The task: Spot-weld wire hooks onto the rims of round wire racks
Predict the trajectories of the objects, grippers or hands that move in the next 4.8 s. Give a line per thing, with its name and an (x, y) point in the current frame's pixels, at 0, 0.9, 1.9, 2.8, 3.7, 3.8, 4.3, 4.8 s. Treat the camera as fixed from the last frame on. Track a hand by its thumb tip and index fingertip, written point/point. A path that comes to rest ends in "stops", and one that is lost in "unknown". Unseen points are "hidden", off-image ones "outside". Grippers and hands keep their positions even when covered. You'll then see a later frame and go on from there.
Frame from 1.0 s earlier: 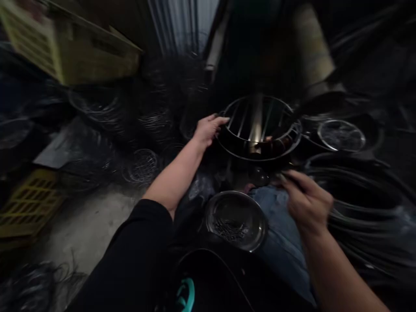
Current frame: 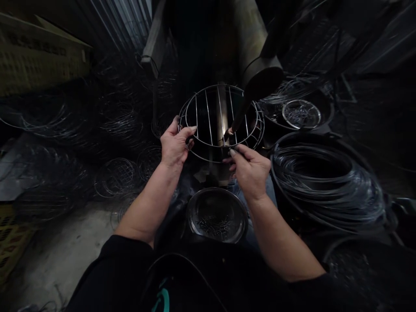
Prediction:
small wire hook: (229, 150) (229, 139) (229, 146) (231, 143) (229, 141) (229, 141) stops
left hand: (195, 127)/(181, 113) (193, 119)/(179, 108) (197, 120)/(183, 107) (198, 117)/(185, 103) (196, 116)/(185, 106) stops
right hand: (233, 150)/(229, 147) (233, 140)/(231, 138) (231, 147)/(231, 146) (234, 145)/(234, 145) (231, 143)/(232, 142) (230, 141)/(231, 140) (231, 146)/(230, 144) (230, 145)/(229, 144)

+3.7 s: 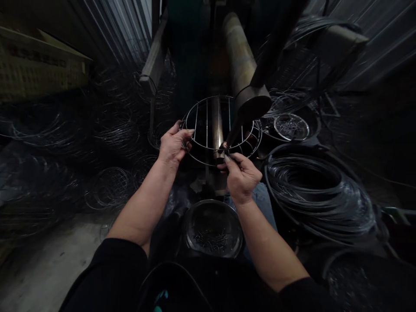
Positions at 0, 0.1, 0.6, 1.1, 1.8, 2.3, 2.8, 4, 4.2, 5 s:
round wire rack: (220, 129) (220, 130) (221, 131) (221, 133) (213, 136) (209, 139) (212, 139) (214, 143) (210, 142) (211, 138)
small wire hook: hidden hidden hidden hidden hidden (224, 228) (268, 227) (226, 167) (221, 163) (224, 161)
left hand: (193, 130)/(183, 119) (193, 130)/(183, 119) (194, 129)/(184, 119) (194, 130)/(184, 120) (184, 130)/(177, 125) (180, 143)/(173, 139) (184, 142)/(175, 141) (186, 145)/(174, 137) stops
right hand: (227, 157)/(228, 155) (226, 155)/(227, 154) (227, 160)/(226, 157) (226, 158)/(225, 157) (201, 233)/(203, 224) (222, 231)/(219, 224) (271, 230)/(268, 224) (229, 171)/(226, 168) (222, 167)/(220, 166) (225, 165)/(224, 163)

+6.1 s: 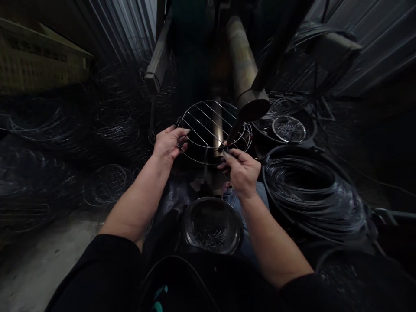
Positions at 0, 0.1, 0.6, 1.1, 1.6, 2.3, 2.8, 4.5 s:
round wire rack: (214, 132) (215, 132) (215, 133) (218, 133) (208, 140) (207, 139) (210, 138) (215, 132)
small wire hook: hidden hidden hidden hidden (227, 229) (263, 211) (219, 156) (225, 157)
left hand: (189, 132)/(178, 127) (189, 132)/(178, 127) (190, 131)/(179, 127) (188, 126)/(178, 124) (186, 143)/(176, 134) (182, 143)/(170, 135) (183, 144)/(175, 137) (189, 134)/(182, 126)
right hand: (226, 153)/(225, 154) (226, 155)/(225, 154) (225, 158)/(225, 158) (206, 220)/(201, 219) (231, 231)/(225, 227) (265, 213)/(258, 209) (222, 160)/(219, 157) (227, 159)/(226, 159)

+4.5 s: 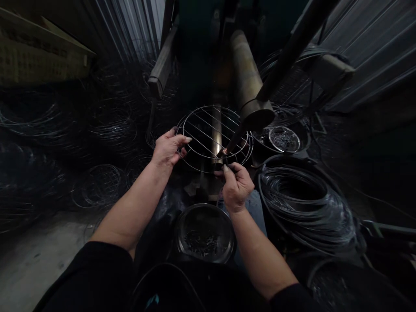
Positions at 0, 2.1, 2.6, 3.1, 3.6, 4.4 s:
round wire rack: (214, 139) (207, 143) (200, 146) (210, 147) (209, 143) (211, 139)
small wire hook: hidden hidden (237, 222) (252, 213) (223, 165) (224, 164)
left hand: (189, 139)/(182, 130) (178, 131)/(173, 126) (174, 145)/(163, 131) (182, 150)/(169, 134) (184, 147)/(170, 132) (185, 140)/(174, 125)
right hand: (226, 167)/(225, 166) (207, 246)/(199, 246) (241, 224)/(242, 219) (252, 213)/(255, 210) (224, 166)/(219, 164) (225, 166)/(225, 164)

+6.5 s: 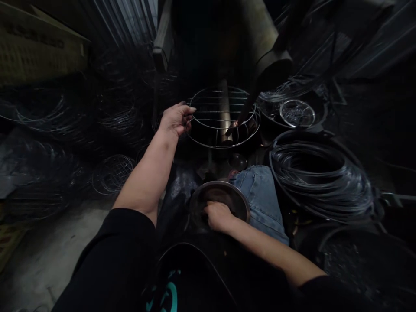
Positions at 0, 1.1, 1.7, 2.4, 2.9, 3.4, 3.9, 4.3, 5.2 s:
round wire rack: (223, 117) (218, 115) (223, 116) (223, 113) (222, 117) (223, 116) (216, 121) (217, 122) (214, 125)
small wire hook: hidden (221, 189) (234, 135) (235, 135) (231, 137) (232, 138) (235, 137) hidden hidden
left hand: (194, 109)/(186, 100) (191, 110)/(183, 104) (197, 114)/(187, 109) (197, 111)/(188, 106) (198, 111)/(189, 107) (198, 112)/(189, 109) (194, 120)/(184, 120) (187, 111)/(180, 115) (187, 124)/(178, 118)
right hand: (210, 218)/(206, 217) (222, 192)/(218, 190) (236, 138)/(233, 136) (237, 135)/(235, 136) (235, 138)/(234, 138) (236, 139)/(234, 140) (237, 140)/(238, 137) (220, 215)/(214, 212) (262, 195)/(259, 194)

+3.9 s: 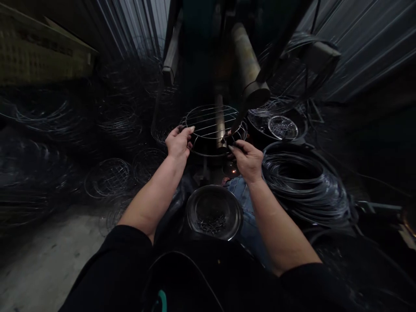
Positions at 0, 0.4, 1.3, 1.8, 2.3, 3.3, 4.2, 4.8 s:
small wire hook: hidden hidden (249, 194) (224, 150) (228, 145) stops
left hand: (194, 128)/(185, 128) (187, 120)/(181, 123) (187, 131)/(179, 126) (190, 130)/(176, 121) (193, 127)/(178, 118) (194, 124)/(187, 119) (194, 123)/(181, 113) (196, 120)/(183, 112)
right hand: (231, 147)/(231, 144) (215, 218)/(209, 216) (253, 197)/(251, 196) (226, 151)/(224, 150) (229, 148)/(228, 148) (228, 147)/(224, 147) (227, 151)/(227, 150) (228, 151)/(228, 150)

